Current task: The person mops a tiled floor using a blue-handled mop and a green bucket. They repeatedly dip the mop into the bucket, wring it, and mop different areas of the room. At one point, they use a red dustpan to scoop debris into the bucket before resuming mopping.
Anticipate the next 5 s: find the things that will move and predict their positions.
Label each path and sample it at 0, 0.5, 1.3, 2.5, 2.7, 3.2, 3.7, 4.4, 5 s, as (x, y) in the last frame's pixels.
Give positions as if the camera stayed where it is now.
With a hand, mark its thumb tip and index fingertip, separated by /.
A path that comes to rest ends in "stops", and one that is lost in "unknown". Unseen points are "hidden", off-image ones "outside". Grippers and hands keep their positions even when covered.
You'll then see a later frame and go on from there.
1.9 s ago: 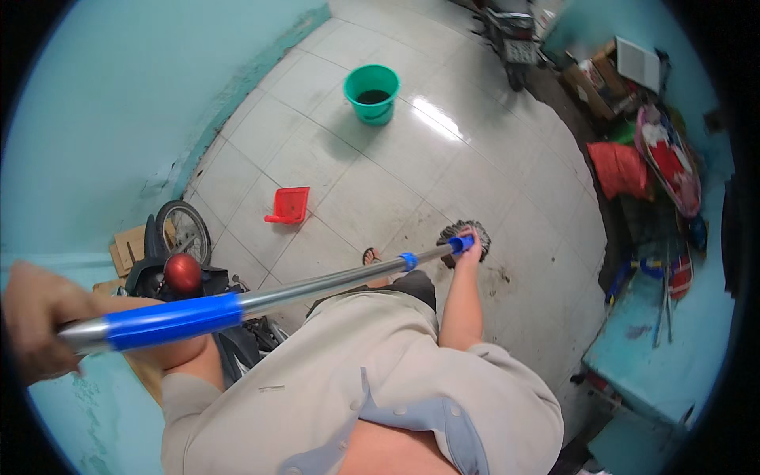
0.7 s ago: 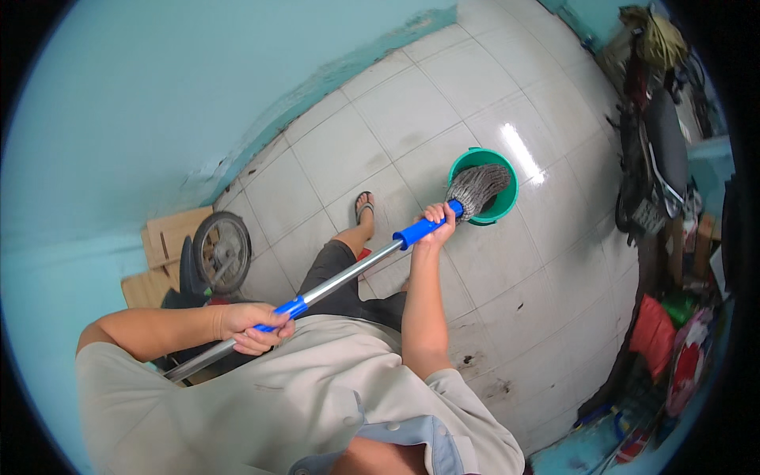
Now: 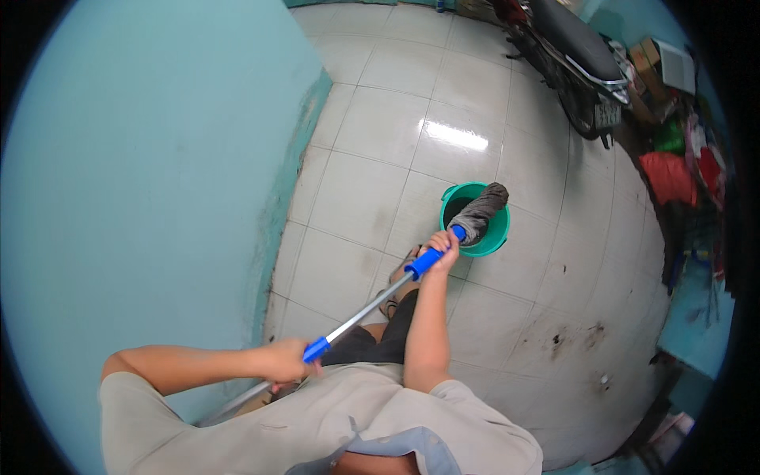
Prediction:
blue-handled string mop: (380, 299) (371, 230) (366, 197) (364, 194) (358, 179) (382, 136) (422, 132) (484, 131) (486, 216)
left hand: (316, 376)/(311, 371) (282, 251)/(287, 278) (258, 182)/(250, 180) (244, 169)/(245, 163) (239, 148)/(239, 142) (262, 60)/(256, 58) (286, 108)/(276, 85) unknown
right hand: (447, 229)/(447, 237) (440, 217)/(435, 225) (434, 204)/(437, 208) (440, 202)/(441, 207) (440, 195)/(438, 200) (458, 183)/(457, 187) (464, 181)/(465, 183) (480, 198)/(467, 181) (417, 286)/(411, 258)

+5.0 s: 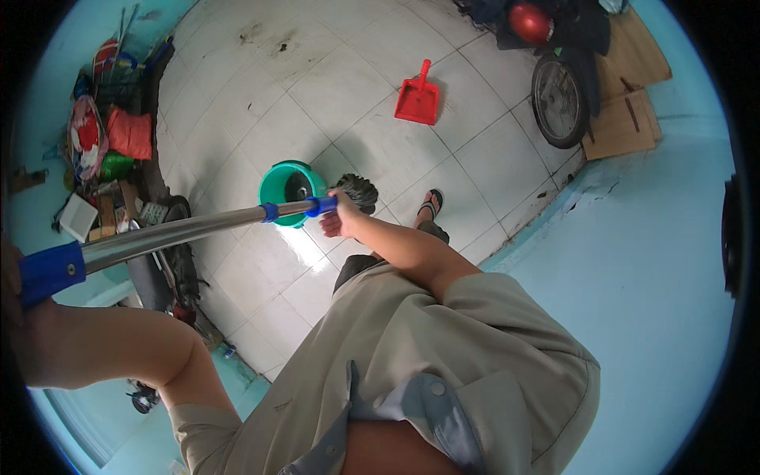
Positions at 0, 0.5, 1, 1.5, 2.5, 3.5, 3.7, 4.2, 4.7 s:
blue-handled string mop: (243, 217) (565, 127) (475, 150) (472, 90) (476, 89) (420, 71) (451, 77) (506, 93) (533, 82)
right hand: (330, 190)/(322, 213) (452, 170)/(450, 180) (455, 149)/(460, 152) (476, 114)/(482, 116) (492, 89)/(498, 84) (428, 91)/(439, 86) (456, 106)/(467, 106) (497, 122)/(504, 128) (502, 106)/(508, 111)

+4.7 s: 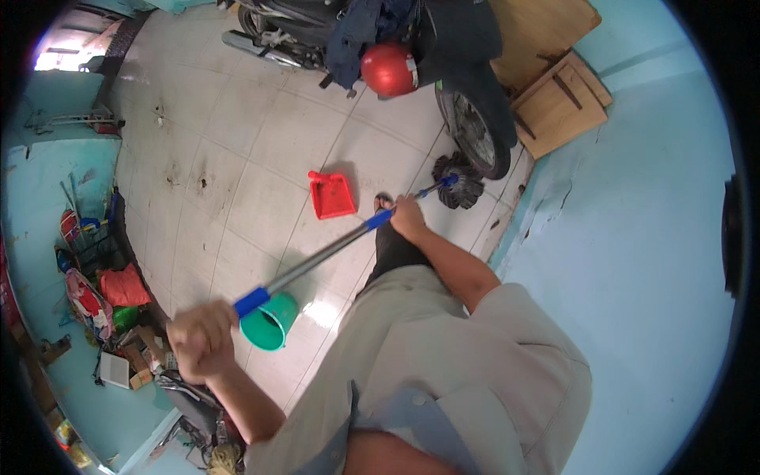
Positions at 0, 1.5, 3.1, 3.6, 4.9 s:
blue-handled string mop: (375, 222) (244, 163) (126, 94) (118, 92) (98, 70)
left hand: (201, 338)/(208, 353) (176, 276)/(179, 279) (69, 120)/(72, 123) (59, 109)/(65, 113) (62, 80)/(62, 79)
right hand: (389, 203)/(399, 201) (277, 163)/(279, 149) (160, 103)/(164, 100) (166, 95)/(172, 91) (122, 79)/(125, 75)

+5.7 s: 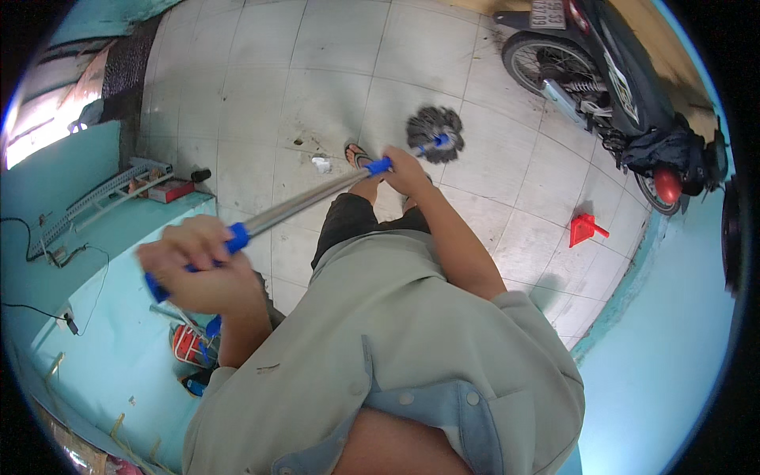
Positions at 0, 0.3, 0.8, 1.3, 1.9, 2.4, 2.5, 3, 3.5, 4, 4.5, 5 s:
blue-handled string mop: (372, 170) (475, 202) (467, 160) (329, 50) (243, 33) outside outside outside outside outside outside outside
left hand: (142, 252)/(186, 267) (400, 284)/(403, 274) (378, 182)/(370, 183) (162, 126)/(164, 129) (94, 104)/(100, 124) outside outside unknown
right hand: (379, 171)/(385, 160) (470, 192)/(476, 185) (478, 158)/(487, 158) (365, 72)/(374, 66) (276, 66)/(274, 62) outside outside outside outside outside (238, 3)/(243, 1) (218, 23)/(221, 19)

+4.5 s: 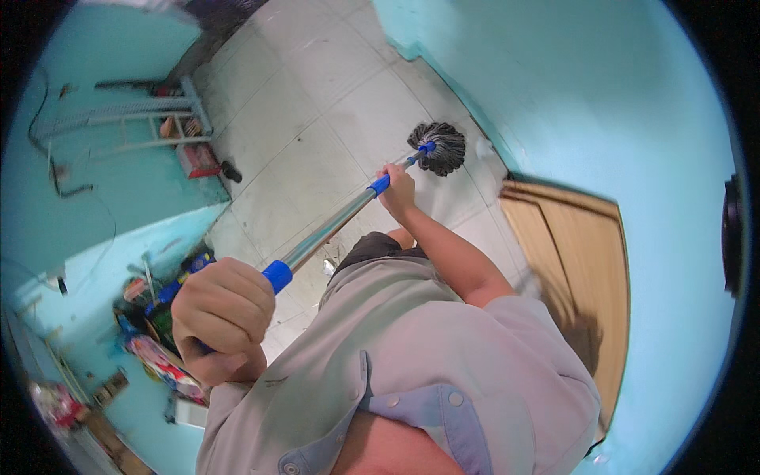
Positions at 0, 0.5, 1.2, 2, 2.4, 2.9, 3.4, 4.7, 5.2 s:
blue-handled string mop: (375, 189) (323, 152) (320, 299) (323, 371) (332, 415) (334, 464) (327, 418) (330, 460) (283, 375)
crumpled white scrap of litter: (330, 266) (330, 266) (330, 266) (309, 391) (322, 428) (365, 359) stops
left hand: (245, 358)/(236, 343) (290, 302)/(271, 290) (299, 428)/(307, 428) (342, 449)/(345, 448) outside outside outside outside (289, 449)/(295, 446)
right hand: (377, 172)/(383, 172) (345, 149)/(351, 145) (349, 264)/(348, 258) (336, 324)/(328, 323) (349, 373)/(344, 371) (348, 416)/(343, 413) (333, 358)/(328, 354) (336, 411)/(332, 409) (297, 314)/(295, 311)

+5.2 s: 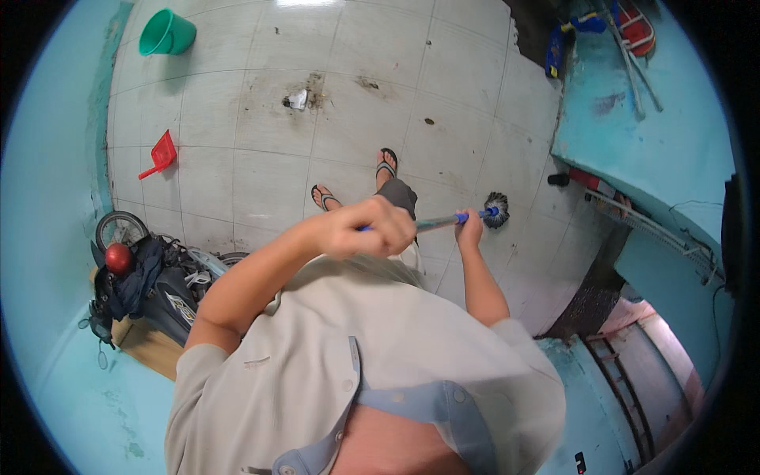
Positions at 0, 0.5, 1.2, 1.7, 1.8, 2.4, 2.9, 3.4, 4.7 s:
blue-handled string mop: (452, 220) (398, 150) (238, 145) (360, 76) (374, 74) (245, 91) (155, 236) (191, 263) (118, 218)
left hand: (379, 259)/(364, 247) (228, 253)/(223, 244) (164, 444)/(171, 434) (188, 172)/(204, 186) (232, 124)/(239, 144) (102, 244)/(133, 255) outside (191, 341)/(202, 352) (95, 353)/(103, 352)
right hand: (457, 212)/(462, 216) (389, 150)/(395, 152) (276, 128)/(286, 121) (398, 86)/(407, 84) (404, 86)/(414, 84) (283, 108)/(289, 99) (209, 201)/(215, 182) (221, 256)/(220, 248) (161, 198)/(164, 188)

